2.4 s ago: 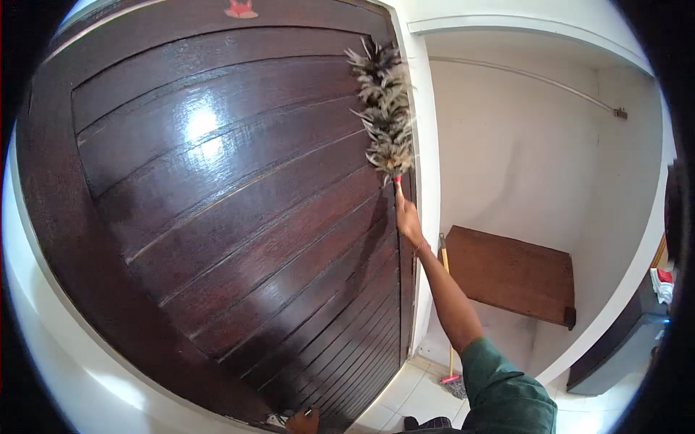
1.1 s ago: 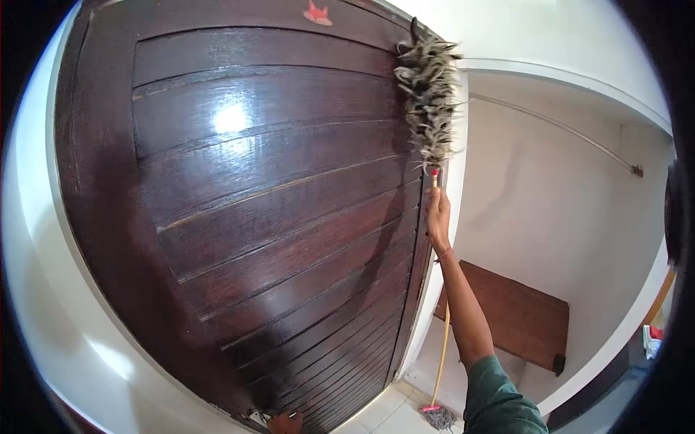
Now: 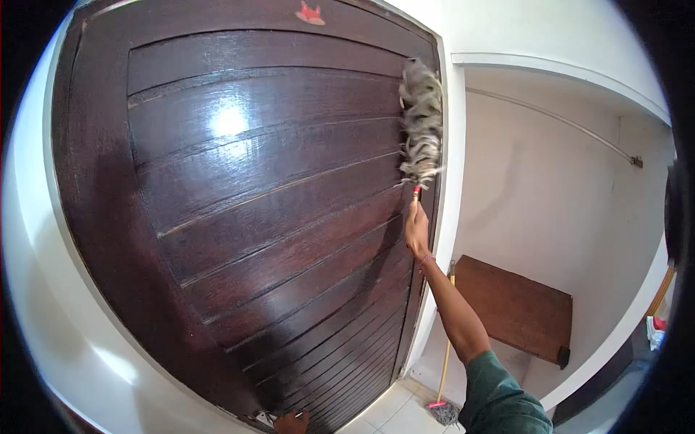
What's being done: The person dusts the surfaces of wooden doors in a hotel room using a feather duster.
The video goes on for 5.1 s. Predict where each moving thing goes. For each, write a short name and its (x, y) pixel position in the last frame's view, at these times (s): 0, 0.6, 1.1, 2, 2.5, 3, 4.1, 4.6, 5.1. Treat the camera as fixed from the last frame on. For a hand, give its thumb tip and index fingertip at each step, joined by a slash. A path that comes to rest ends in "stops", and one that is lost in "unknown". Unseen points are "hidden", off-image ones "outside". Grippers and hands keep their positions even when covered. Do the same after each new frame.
feather duster: (421, 128) (383, 134) (408, 121) (304, 169) (359, 153) (359, 248) (332, 297) (427, 247) (372, 260)
right hand: (412, 204)/(410, 208) (417, 208)/(415, 209) (396, 208)/(392, 220) (328, 285)/(329, 293) (380, 249)/(378, 254) (410, 294)/(408, 295) (397, 341)/(398, 345) (425, 314)/(422, 324) (413, 318)/(413, 328)

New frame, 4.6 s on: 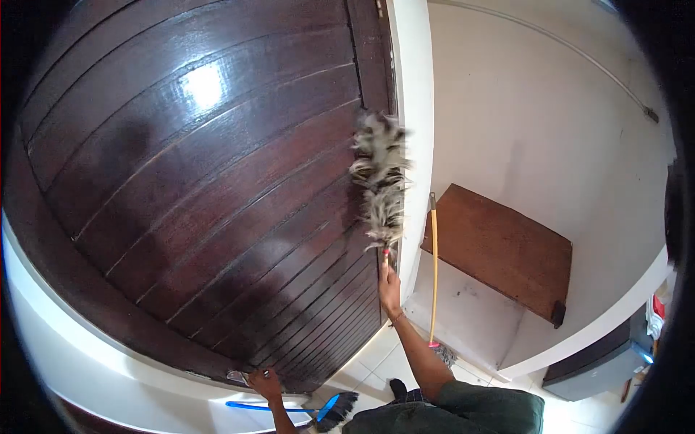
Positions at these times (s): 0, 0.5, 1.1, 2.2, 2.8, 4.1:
feather duster: (382, 184) (312, 205) (371, 182) (197, 322) (268, 352) (72, 145)
right hand: (381, 266)/(381, 276) (363, 273)/(367, 283) (361, 271)/(362, 284) (288, 340)/(290, 339) (327, 366)/(329, 363) (161, 223)/(160, 215)

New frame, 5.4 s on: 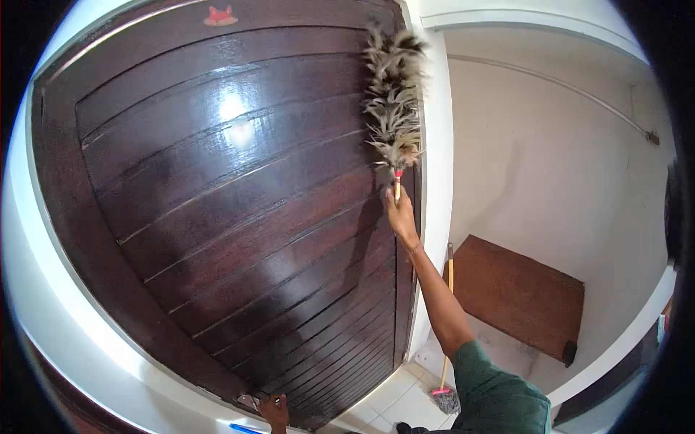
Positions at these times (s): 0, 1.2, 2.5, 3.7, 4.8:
feather duster: (394, 106) (376, 111) (379, 186) (323, 132) (372, 36)
right hand: (390, 191)/(388, 190) (389, 195)/(387, 206) (380, 266)/(380, 274) (362, 220)/(366, 227) (393, 117)/(395, 96)

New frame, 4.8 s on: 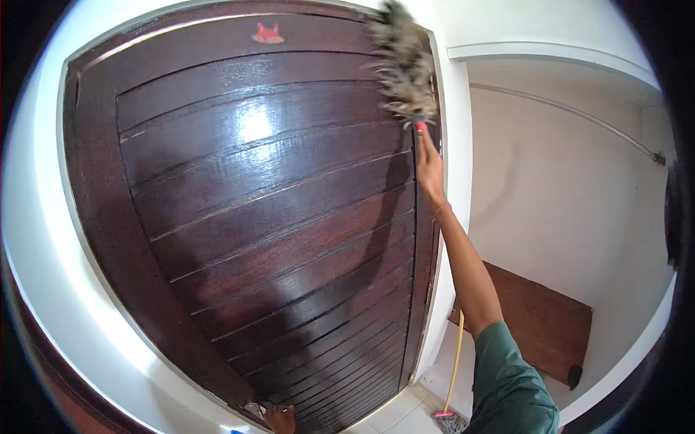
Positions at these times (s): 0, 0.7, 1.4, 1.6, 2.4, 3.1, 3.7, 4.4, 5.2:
feather duster: (405, 67) (337, 77) (282, 76) (265, 73) (255, 154) (287, 285) (348, 238) (397, 339) (319, 282)
right hand: (421, 146)/(424, 126) (402, 153)/(403, 133) (338, 169)/(338, 146) (327, 167)/(328, 146) (302, 255)/(307, 258) (359, 319)/(364, 322) (362, 320)/(358, 325) (354, 361)/(342, 366) (340, 361)/(336, 369)

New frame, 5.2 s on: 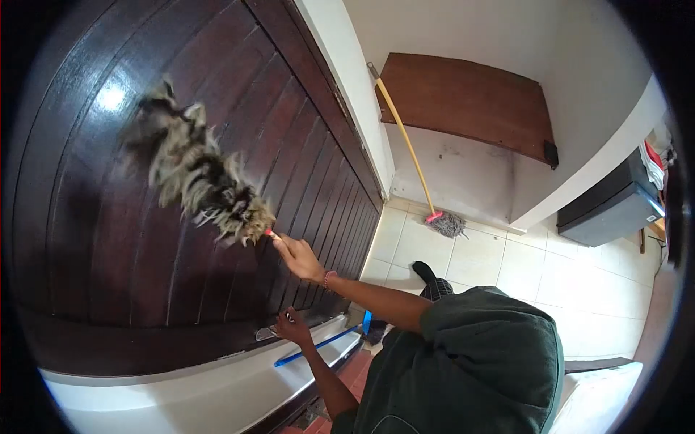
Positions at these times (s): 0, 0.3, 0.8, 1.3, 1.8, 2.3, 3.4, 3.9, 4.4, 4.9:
feather duster: (201, 174) (323, 175) (244, 160) (230, 97) (262, 252) (301, 278) (366, 187) (328, 305) (347, 234) (343, 221)
right hand: (281, 240)/(287, 248) (309, 240)/(303, 252) (283, 249)/(284, 254) (285, 178)/(297, 182) (320, 212)/(325, 210) (318, 226)/(323, 223) (379, 210)/(381, 216) (322, 309)/(319, 312) (336, 265)/(328, 272) (328, 267)/(324, 269)

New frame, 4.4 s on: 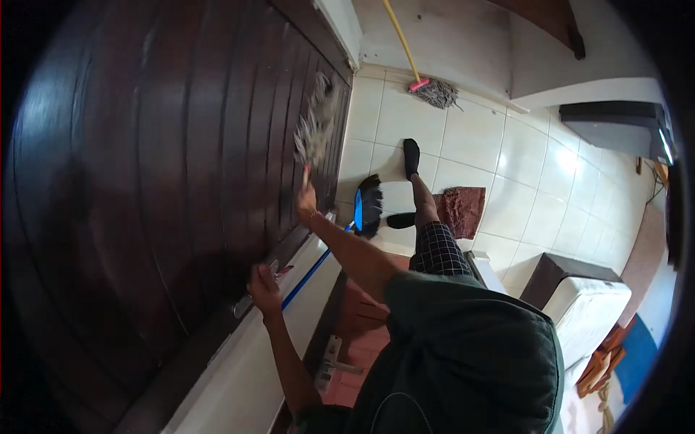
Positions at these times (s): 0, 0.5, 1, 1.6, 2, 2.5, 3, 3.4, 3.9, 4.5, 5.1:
feather duster: (315, 128) (305, 110) (320, 112) (342, 128) (354, 94) (340, 161) (351, 81) (351, 92) (352, 85) (336, 84) (291, 22)
left hand: (264, 266)/(266, 271) (260, 266)/(264, 277) (255, 269)/(261, 282) (253, 269)/(260, 284) (254, 263)/(260, 280) (256, 260)/(263, 276) (257, 252)/(263, 268) (258, 250)/(263, 266) (258, 250)/(263, 266) (257, 269)/(264, 284) (259, 266)/(263, 274)
right hand: (309, 175)/(301, 185) (298, 180)/(294, 182) (313, 165)/(308, 172) (334, 145)/(334, 147) (350, 124)/(354, 114) (349, 159)/(351, 160) (353, 115)/(352, 112) (351, 108)/(352, 105) (350, 107)/(350, 110) (329, 115)/(324, 124) (281, 90)/(278, 110)

